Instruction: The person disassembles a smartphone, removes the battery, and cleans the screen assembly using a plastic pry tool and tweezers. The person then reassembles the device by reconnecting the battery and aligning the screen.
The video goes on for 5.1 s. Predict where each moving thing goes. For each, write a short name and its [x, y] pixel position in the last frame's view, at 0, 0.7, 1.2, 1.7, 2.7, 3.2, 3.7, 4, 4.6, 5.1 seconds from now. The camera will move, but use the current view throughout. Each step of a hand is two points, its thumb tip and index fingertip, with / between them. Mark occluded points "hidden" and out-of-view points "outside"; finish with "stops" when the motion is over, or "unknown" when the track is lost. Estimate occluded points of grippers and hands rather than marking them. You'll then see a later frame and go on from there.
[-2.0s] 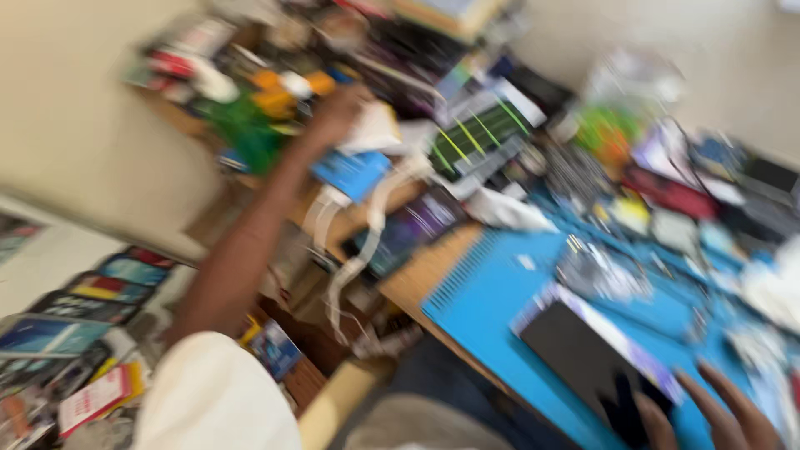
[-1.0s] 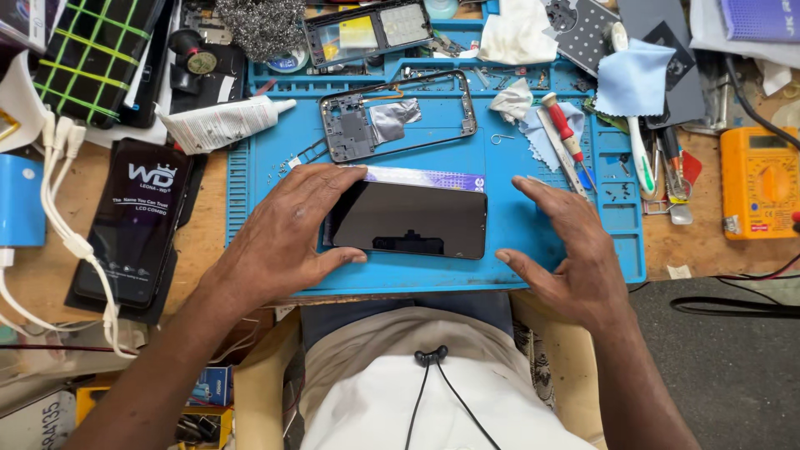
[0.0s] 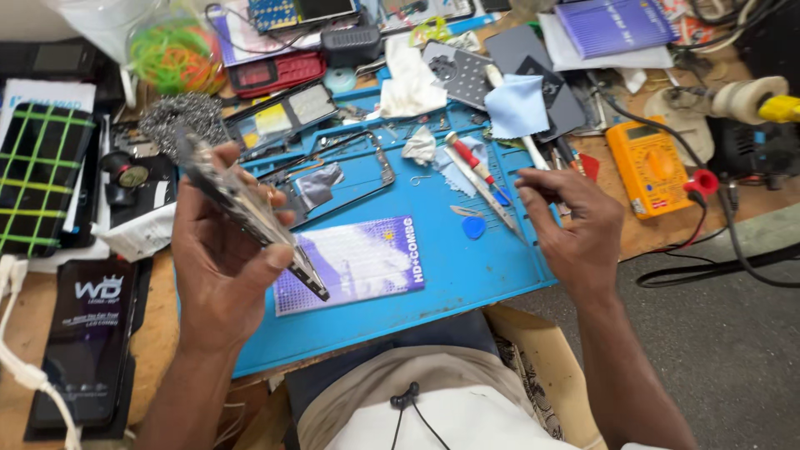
black smartphone screen assembly: [254, 215] [207, 210] [246, 208] [262, 184] [335, 202] [332, 208] [315, 210] [314, 209] [339, 208] [353, 213]
thin black pry card: [540, 82] [540, 82] [540, 82] [540, 82] [540, 82] [531, 85] [524, 88] [517, 96] [500, 84] [303, 152]
left hand: [289, 251]/[236, 160] [111, 235]/[149, 167] [156, 202]/[204, 130] [183, 166]/[222, 103] [279, 170]/[326, 117] [283, 179]/[326, 123] [258, 182]/[303, 130] [257, 184]/[302, 129] [288, 182]/[339, 123] [312, 187]/[360, 136]
right hand: [521, 194]/[524, 174] [456, 139]/[451, 120] [506, 71]/[498, 54] [598, 77]/[588, 60] [529, 105]/[553, 61] [530, 79]/[551, 69] [522, 93]/[525, 67] [504, 130]/[526, 82] [508, 86]/[506, 70] [364, 141]/[344, 128]

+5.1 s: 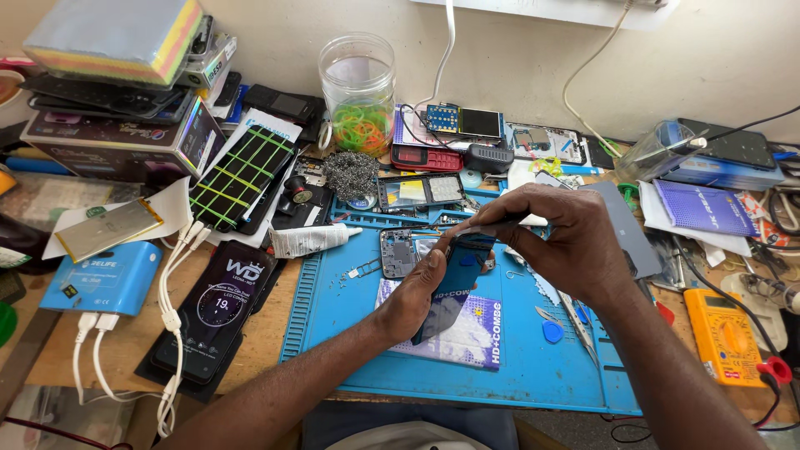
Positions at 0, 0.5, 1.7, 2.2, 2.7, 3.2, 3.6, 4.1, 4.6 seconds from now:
thin black pry card: [485, 229] [485, 230] [479, 235] [493, 233] [496, 229] [499, 227] [500, 225] [491, 226] [502, 236]
left hand: [435, 251]/[474, 224] [434, 249]/[473, 224] [433, 249]/[465, 224] [446, 258]/[482, 229] [452, 260]/[490, 231] [453, 260]/[488, 231] [455, 258]/[486, 229] [440, 253]/[477, 223] [435, 263]/[481, 234]
right hand: [492, 231]/[483, 217] [488, 232]/[477, 220] [480, 236]/[472, 220] [495, 237]/[478, 232] [495, 233]/[481, 235] [497, 233]/[479, 233] [498, 230]/[482, 231] [494, 229]/[478, 217] [508, 241]/[491, 227]

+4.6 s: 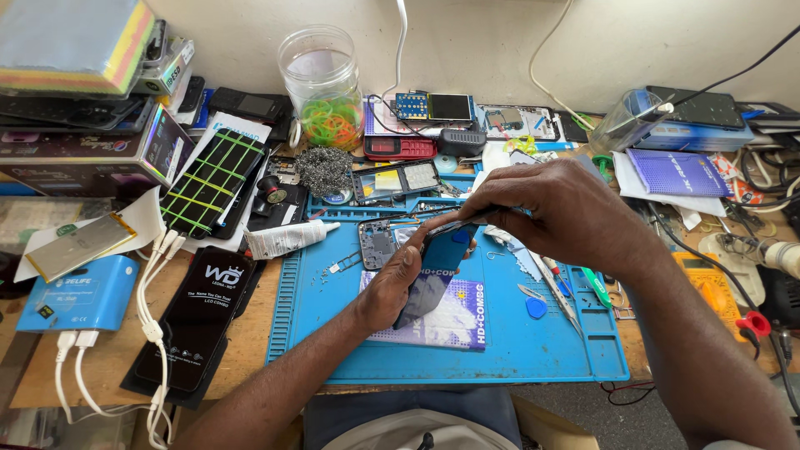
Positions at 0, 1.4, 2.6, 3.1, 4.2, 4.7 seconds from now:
black smartphone screen assembly: [434, 270] [440, 272] [425, 272] [427, 281] stops
thin black pry card: [475, 217] [486, 237] [506, 238] [501, 279] [480, 287] [491, 270]
left hand: [412, 250]/[459, 217] [406, 263]/[439, 232] [456, 289]/[429, 257] [474, 298]/[428, 254] [469, 289]/[431, 257] [468, 297]/[430, 262]
right hand: [482, 221]/[464, 209] [485, 257]/[462, 237] [487, 251]/[490, 230] [485, 280]/[492, 263] [475, 290]/[479, 269] [473, 286]/[475, 268]

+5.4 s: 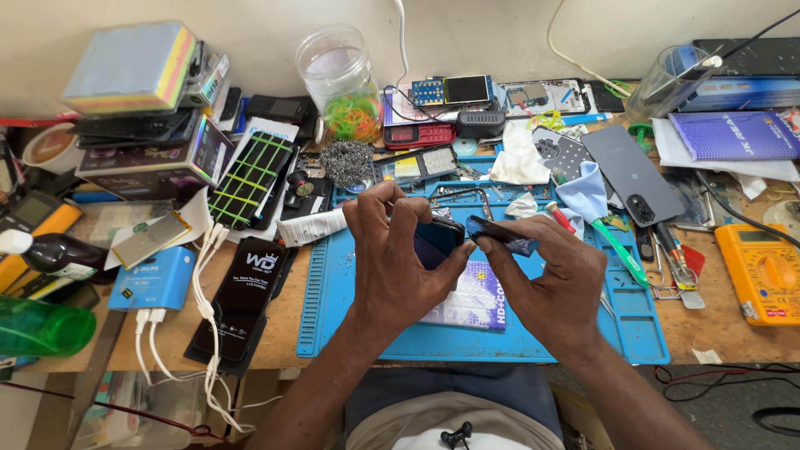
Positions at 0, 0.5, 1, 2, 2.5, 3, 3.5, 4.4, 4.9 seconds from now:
black smartphone screen assembly: [431, 243] [434, 244] [435, 254] [433, 261] [437, 256] stops
thin black pry card: [500, 234] [491, 235] [499, 232] [505, 248] [531, 234] [525, 251] [512, 249] [501, 246] [502, 242]
left hand: [475, 248]/[427, 208] [476, 255]/[428, 206] [474, 272]/[428, 219] [476, 275]/[431, 231] [479, 263]/[427, 222] [480, 262]/[421, 216] [480, 264]/[422, 220] [481, 262]/[427, 221] [486, 263]/[432, 221]
right hand: [484, 243]/[490, 224] [476, 242]/[482, 225] [476, 256]/[473, 238] [485, 263]/[493, 240] [518, 253]/[531, 206] [516, 254]/[524, 235] [502, 254]/[509, 238] [499, 254]/[506, 238] [495, 247]/[500, 229]

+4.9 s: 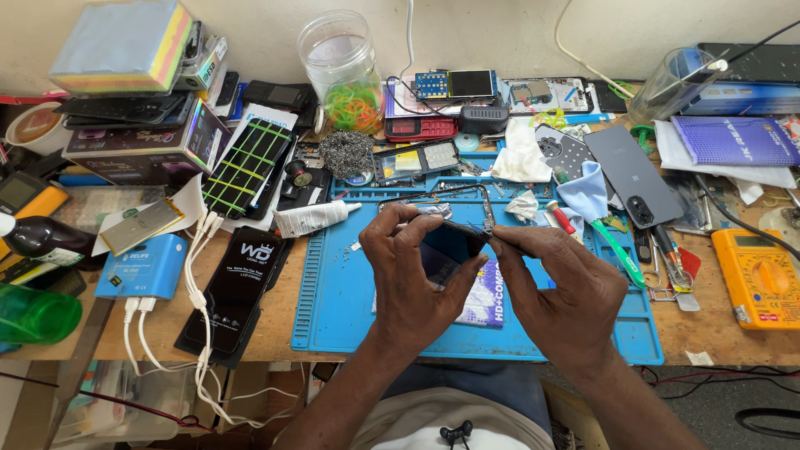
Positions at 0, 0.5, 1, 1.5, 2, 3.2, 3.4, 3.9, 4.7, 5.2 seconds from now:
black smartphone screen assembly: [444, 252] [447, 252] [450, 251] [470, 251] [454, 283] [451, 287] [451, 286] [453, 287] [451, 285] [451, 259]
thin black pry card: [504, 239] [505, 236] [505, 223] [581, 226] [523, 279] [507, 270] [507, 268] [505, 267] [496, 258] [498, 223]
left hand: [486, 260]/[434, 215] [489, 260]/[438, 215] [491, 258]/[442, 216] [488, 266]/[475, 210] [466, 313]/[481, 252] [467, 314]/[475, 260] [468, 314]/[476, 261] [470, 322]/[475, 263] [471, 316]/[460, 238] [498, 289]/[445, 213]
right hand: [497, 244]/[503, 226] [497, 243]/[505, 225] [500, 234]/[512, 211] [554, 234]/[565, 216] [512, 285]/[520, 273] [497, 278]/[514, 296] [497, 279]/[499, 275] [497, 282]/[489, 285] [490, 272]/[482, 277] [487, 247]/[481, 243]

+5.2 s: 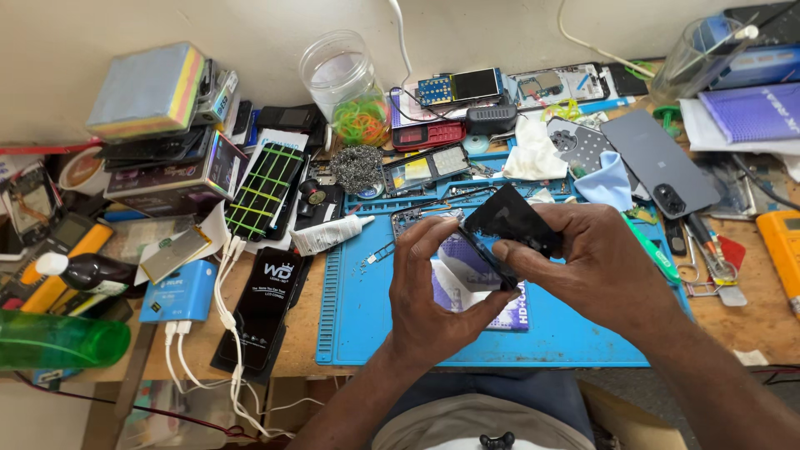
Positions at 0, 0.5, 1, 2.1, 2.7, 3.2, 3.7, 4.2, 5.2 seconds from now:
black smartphone screen assembly: [464, 267] [469, 249] [473, 246] [503, 249] [506, 248] [511, 248] [511, 252] stops
thin black pry card: [510, 226] [514, 204] [555, 197] [550, 234] [557, 235] [548, 234] [563, 233] [563, 240] [556, 245]
left hand: [516, 294]/[452, 222] [518, 284]/[452, 210] [524, 272]/[456, 207] [550, 265]/[503, 210] [558, 261]/[512, 206] [561, 267]/[517, 205] [560, 269]/[515, 217] stops
right hand: [500, 252]/[495, 248] [506, 228]/[504, 226] [541, 216]/[542, 202] [545, 242]/[545, 215] [551, 243]/[550, 219] [546, 251]/[557, 234] [555, 246]/[557, 221] [556, 253]/[565, 229] [549, 254]/[552, 235]

